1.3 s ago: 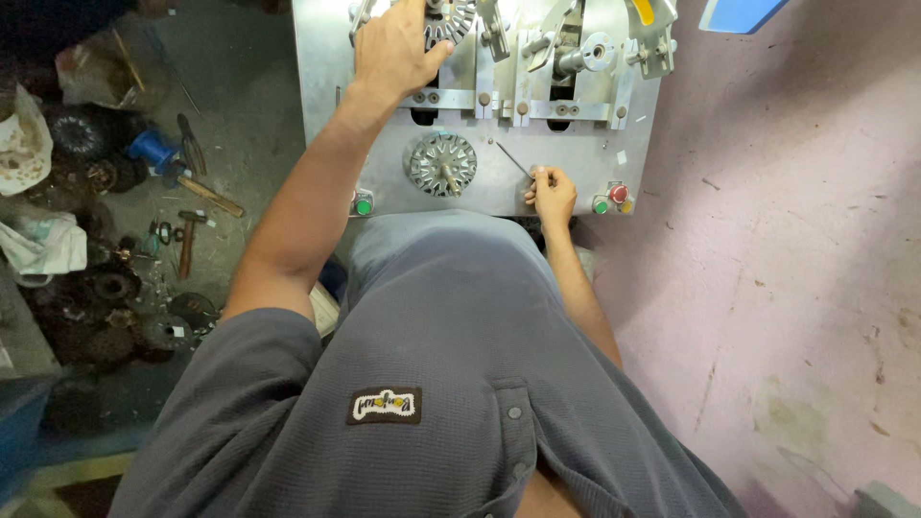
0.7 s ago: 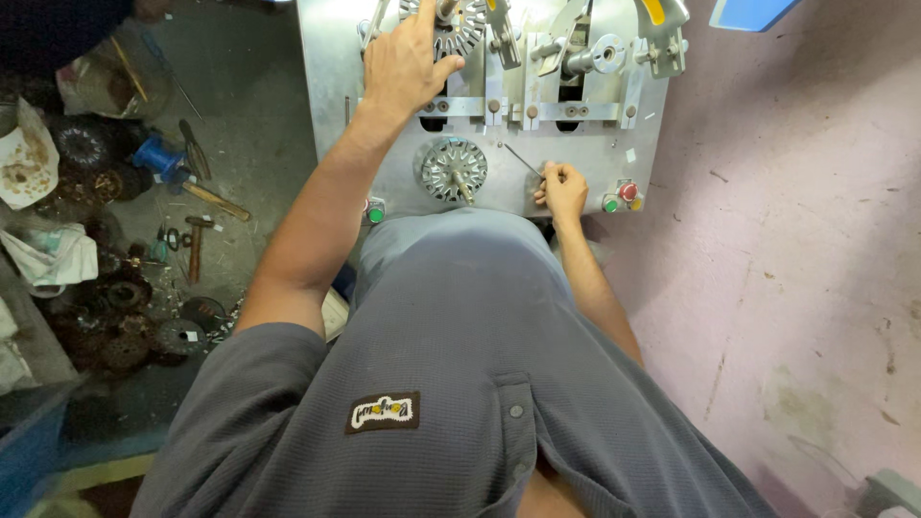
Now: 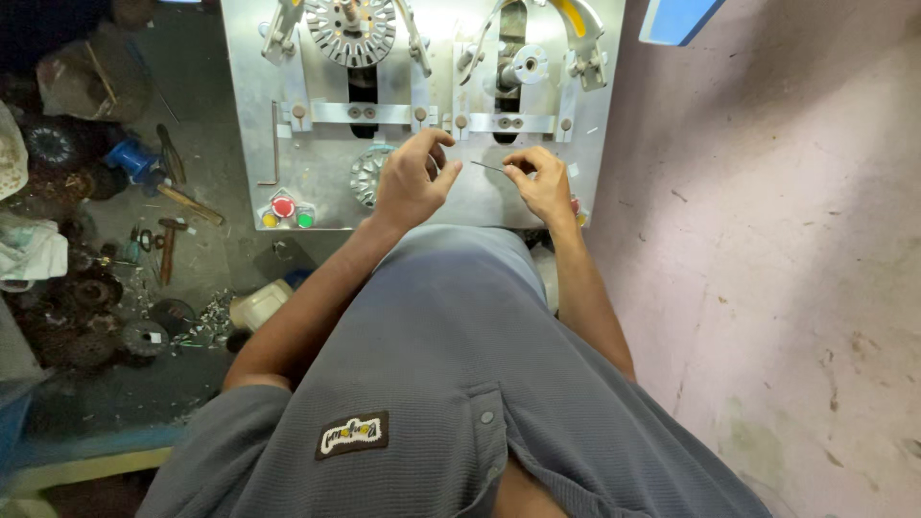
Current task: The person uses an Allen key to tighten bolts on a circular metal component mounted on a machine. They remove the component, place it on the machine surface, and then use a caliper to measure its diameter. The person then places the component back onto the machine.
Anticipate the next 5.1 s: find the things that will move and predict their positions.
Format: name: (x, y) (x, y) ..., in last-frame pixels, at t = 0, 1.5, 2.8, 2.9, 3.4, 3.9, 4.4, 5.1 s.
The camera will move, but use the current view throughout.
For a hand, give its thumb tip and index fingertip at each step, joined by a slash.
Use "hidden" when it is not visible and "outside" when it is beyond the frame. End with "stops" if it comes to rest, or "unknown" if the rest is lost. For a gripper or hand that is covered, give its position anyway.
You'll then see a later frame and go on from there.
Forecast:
left hand: (456, 163)/(448, 144) outside outside outside outside outside stops
right hand: (507, 169)/(508, 161) outside outside outside outside stops

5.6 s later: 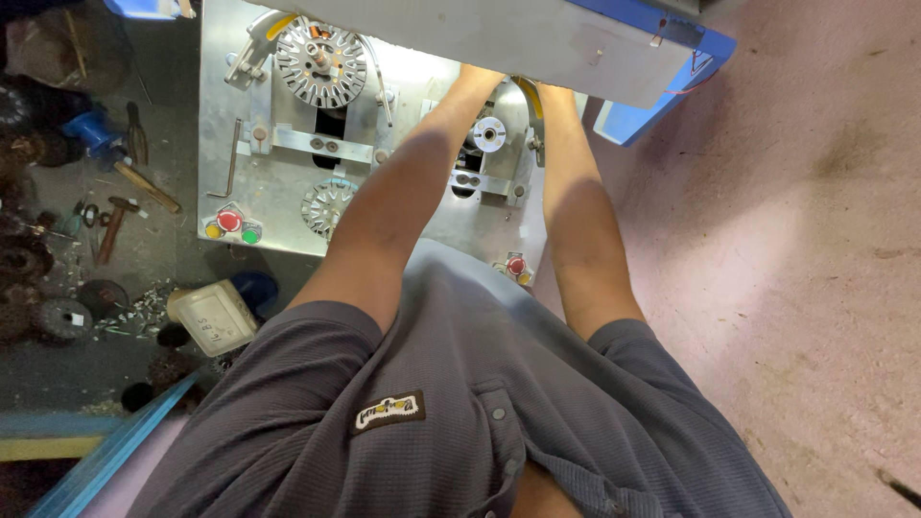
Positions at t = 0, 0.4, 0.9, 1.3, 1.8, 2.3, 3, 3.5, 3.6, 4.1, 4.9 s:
left hand: (522, 38)/(523, 31) (522, 39)/(521, 33) (521, 40)/(522, 34) (521, 40)/(522, 35) (520, 41)/(521, 36) (520, 41)/(521, 37) (520, 42)/(521, 38) (515, 43)/(516, 41) (513, 44)/(514, 42) (495, 58)/(498, 54) (418, 198)/(416, 197)
right hand: (532, 32)/(537, 27) (531, 31)/(536, 27) (532, 32)/(537, 28) (530, 31)/(535, 28) (529, 32)/(534, 30) (530, 32)/(534, 31) (530, 32)/(533, 32) (539, 39)/(543, 40) (541, 41)/(544, 42) (556, 46)/(559, 48) (427, 192)/(427, 186)

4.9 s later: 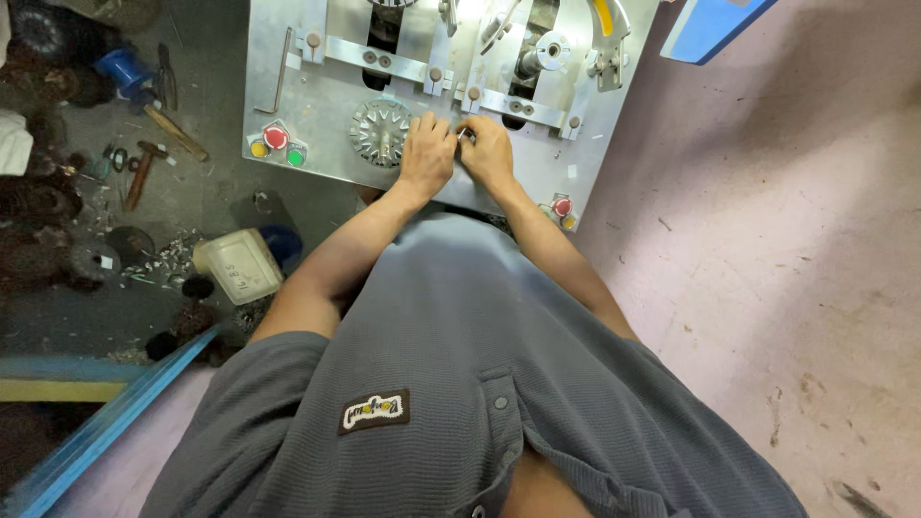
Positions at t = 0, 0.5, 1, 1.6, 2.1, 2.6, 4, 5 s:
small Allen key: hidden hidden (506, 141) (542, 177) (542, 177) (542, 177) (542, 177) hidden
left hand: (452, 143)/(450, 142) (452, 137)/(453, 130) (461, 145)/(456, 134) (533, 118)/(529, 109) (566, 83)/(565, 73) (566, 91)/(569, 82) (349, 108)/(340, 95) (235, 134)/(221, 122)
right hand: (462, 136)/(461, 129) (465, 131)/(460, 124) (509, 149)/(506, 140) (587, 67)/(591, 61) outside outside outside (487, 171)/(503, 156)

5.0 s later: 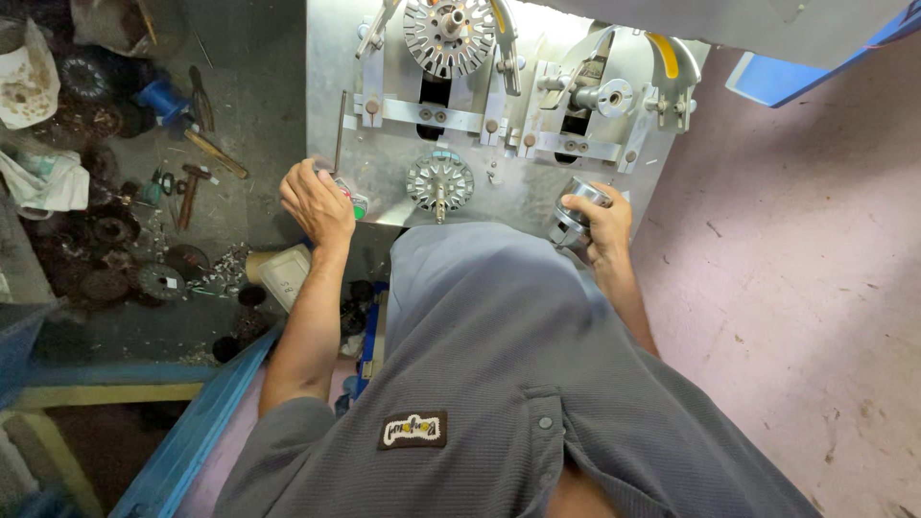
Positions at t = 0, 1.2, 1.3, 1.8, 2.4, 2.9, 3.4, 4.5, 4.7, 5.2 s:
small Allen key: hidden hidden hidden hidden hidden hidden hidden (587, 186) (583, 189) (588, 164)
cylindrical steel fixture with raised block: (577, 213) (558, 208) (558, 208) (557, 203) (566, 201) (575, 190) (572, 176) (564, 175) (563, 171) (553, 162)
left hand: (326, 172)/(313, 161) (327, 153)/(317, 159) (328, 153)/(318, 160) (328, 151)/(319, 159) (333, 151)/(324, 157) (334, 147)/(325, 153) (332, 145)/(323, 148) (559, 199)/(585, 173) (560, 195)/(586, 165) (558, 191)/(563, 143)
right hand: (568, 200)/(582, 184) (547, 192)/(569, 185) (546, 191)/(575, 184) (548, 183)/(568, 188) (567, 167)/(557, 176) (584, 156)/(560, 175) (582, 146)/(562, 166) (593, 194)/(598, 184) (593, 191)/(596, 186) (594, 174)/(592, 157)

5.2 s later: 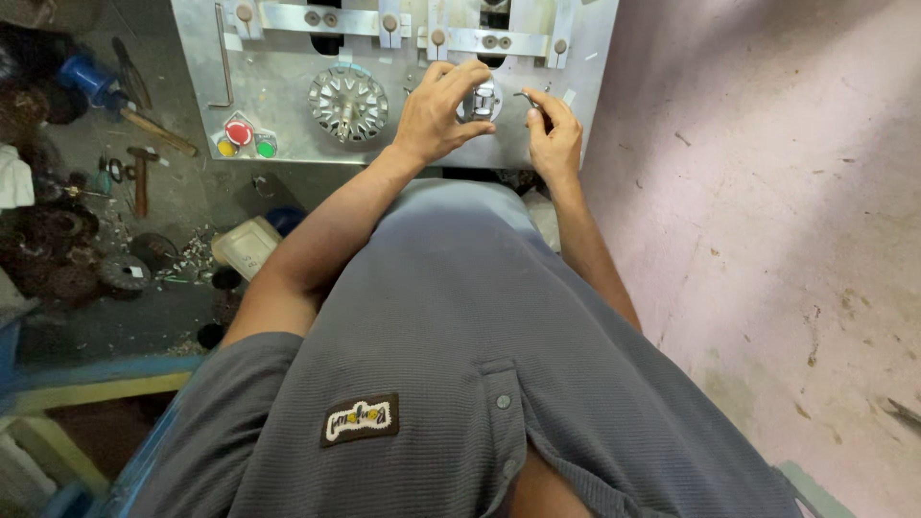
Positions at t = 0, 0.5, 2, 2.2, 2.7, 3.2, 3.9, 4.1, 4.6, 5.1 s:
small Allen key: (531, 101) (509, 109) (530, 109) (532, 112) (539, 120) (545, 127) stops
slotted metal stator with shaft: (348, 104) (348, 104) (336, 101) (325, 103) (280, 51) (410, 125) (440, 154) (442, 155) (446, 155) (356, 90)
left hand: (490, 134)/(485, 77) (500, 129)/(485, 66) (370, 110)/(312, 62) (362, 94)/(316, 55) (415, 159)/(346, 6) (427, 130)/(410, 61) (415, 144)/(434, 79) (433, 212)/(441, 81) (416, 264)/(441, 43) (293, 169)/outside
right hand: (533, 111)/(528, 92) (513, 118)/(510, 95) (523, 94)/(527, 90) (476, 79)/(482, 60) (497, 66)/(438, 59) (438, 135)/(449, 99) (433, 181)/(462, 116) (444, 179)/(471, 113) (463, 197)/(477, 103) (448, 152)/(455, 77)

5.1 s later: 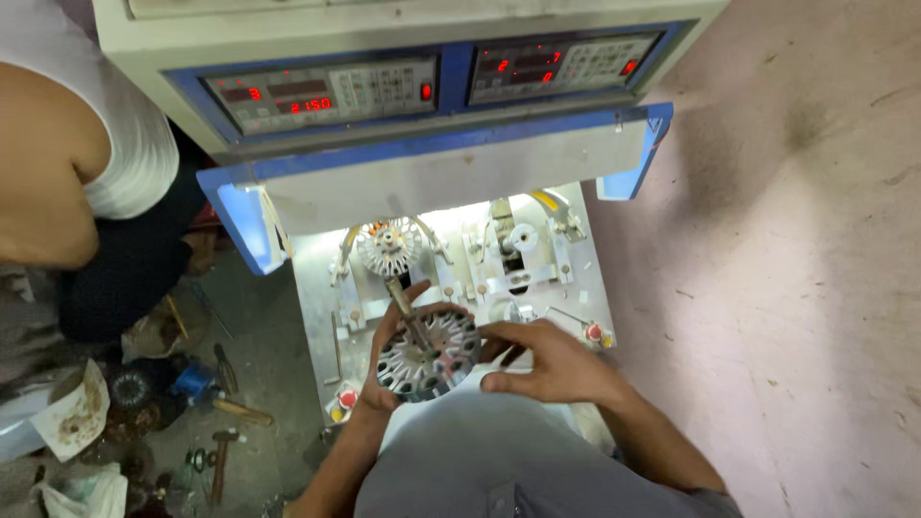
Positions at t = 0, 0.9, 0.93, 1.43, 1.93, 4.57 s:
slotted metal stator with shaft: (429, 354) (324, 329) (317, 330) (194, 336) (153, 333) (325, 315)
left hand: (397, 407)/(427, 285) (252, 363)/(346, 268) (245, 363)/(341, 267) (104, 373)/(222, 270) (59, 365)/(195, 265) (320, 346)/(319, 282)
right hand: (487, 365)/(479, 317) outside outside outside (60, 4)/outside unknown

